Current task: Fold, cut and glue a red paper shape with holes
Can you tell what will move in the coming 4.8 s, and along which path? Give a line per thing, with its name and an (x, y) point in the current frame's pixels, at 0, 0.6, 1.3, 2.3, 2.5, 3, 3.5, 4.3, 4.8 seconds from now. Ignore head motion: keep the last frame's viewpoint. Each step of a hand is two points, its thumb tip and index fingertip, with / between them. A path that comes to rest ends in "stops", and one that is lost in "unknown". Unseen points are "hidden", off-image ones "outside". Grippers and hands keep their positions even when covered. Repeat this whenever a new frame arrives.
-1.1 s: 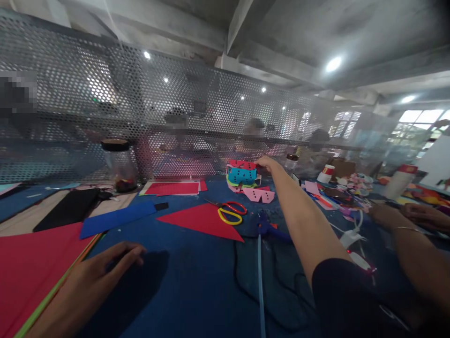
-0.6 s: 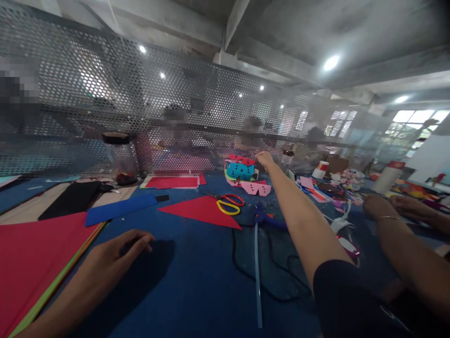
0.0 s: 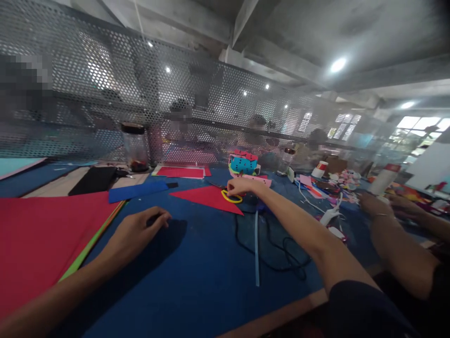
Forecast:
red paper triangle: (209, 197) (209, 197) (203, 196) (182, 182) (177, 204) (174, 244) (173, 254) stops
left hand: (171, 214)/(168, 224) (171, 215)/(172, 222) (171, 216)/(172, 222) (141, 192)/(146, 180) (144, 203)/(144, 181) (153, 269)/(157, 270) (152, 285)/(154, 287) (151, 282)/(145, 286) unknown
right hand: (227, 194)/(228, 191) (227, 196)/(228, 191) (221, 209)/(213, 203) (210, 182)/(207, 181) (200, 203)/(197, 201) (189, 267)/(189, 263) (192, 278)/(197, 271) (192, 273)/(202, 265) (194, 270)/(202, 266)

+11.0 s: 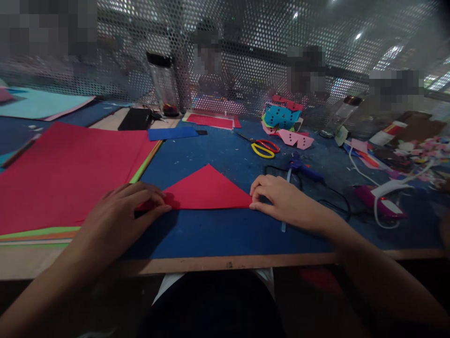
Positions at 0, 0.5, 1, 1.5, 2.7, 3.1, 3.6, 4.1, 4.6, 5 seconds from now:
red paper triangle: (208, 190) (206, 190) (207, 190) (207, 191) (213, 184) (215, 180) (214, 180) (215, 182) (210, 180) (214, 174)
right hand: (250, 205)/(258, 209) (251, 205)/(258, 209) (252, 206)/(259, 208) (258, 206)/(266, 207) (240, 205)/(243, 203) (239, 201)/(243, 201) (238, 202)/(243, 201) (238, 204)/(242, 203) (242, 198)/(242, 199) (244, 194)/(243, 195)

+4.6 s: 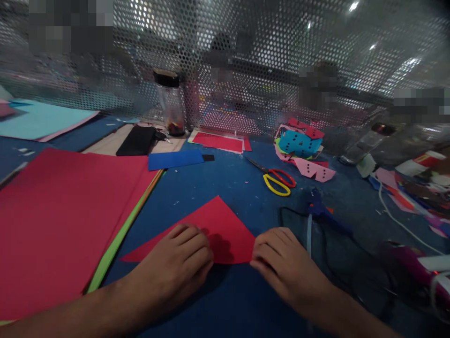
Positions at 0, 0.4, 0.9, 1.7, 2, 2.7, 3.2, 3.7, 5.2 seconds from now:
red paper triangle: (217, 233) (221, 224) (225, 214) (224, 209) stops
left hand: (212, 258)/(210, 269) (218, 246)/(214, 251) (214, 229)/(212, 237) (214, 226)/(211, 230) (217, 225)/(211, 228) (217, 227)/(204, 227) stops
right hand: (255, 262)/(254, 263) (258, 255)/(256, 258) (243, 248)/(245, 243) (240, 231)/(246, 234) (241, 231)/(248, 233) (242, 231)/(249, 233) (249, 233)/(255, 234) (256, 233)/(261, 236) (257, 233)/(267, 236)

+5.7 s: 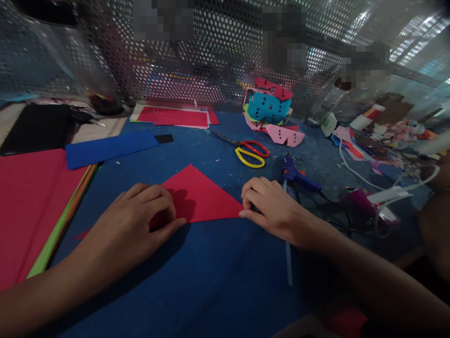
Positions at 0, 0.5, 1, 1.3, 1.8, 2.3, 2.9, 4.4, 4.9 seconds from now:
left hand: (185, 219)/(171, 222) (185, 220)/(170, 222) (185, 219)/(172, 220) (185, 219)/(172, 222) (169, 220)/(159, 220) (151, 223)/(146, 226) (134, 222)/(124, 228) (93, 226)/(90, 218) (133, 226)/(134, 228)
right hand: (241, 212)/(250, 212) (253, 211)/(251, 210) (225, 214)/(224, 211) (217, 216)/(225, 215) stops

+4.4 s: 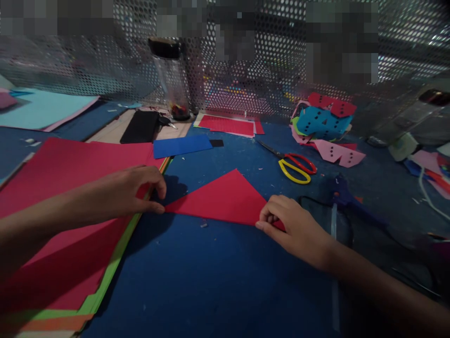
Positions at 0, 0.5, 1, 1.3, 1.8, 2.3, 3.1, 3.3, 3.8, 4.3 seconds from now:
red paper triangle: (229, 200) (231, 200) (231, 200) (232, 200) (232, 200) (234, 199) (240, 188) stops
left hand: (161, 204)/(160, 197) (189, 211)/(188, 213) (199, 213)/(189, 213) (199, 213)/(200, 212) (192, 224)/(211, 225) (211, 224)/(218, 217) (238, 206)/(232, 208) stops
right hand: (259, 222)/(264, 226) (258, 222)/(264, 225) (257, 221)/(264, 225) (257, 220)/(265, 225) (257, 220)/(265, 224) (256, 221)/(265, 224) (257, 210)/(261, 210) (252, 211)/(259, 211) (251, 210)/(262, 211) (261, 211)/(265, 211)

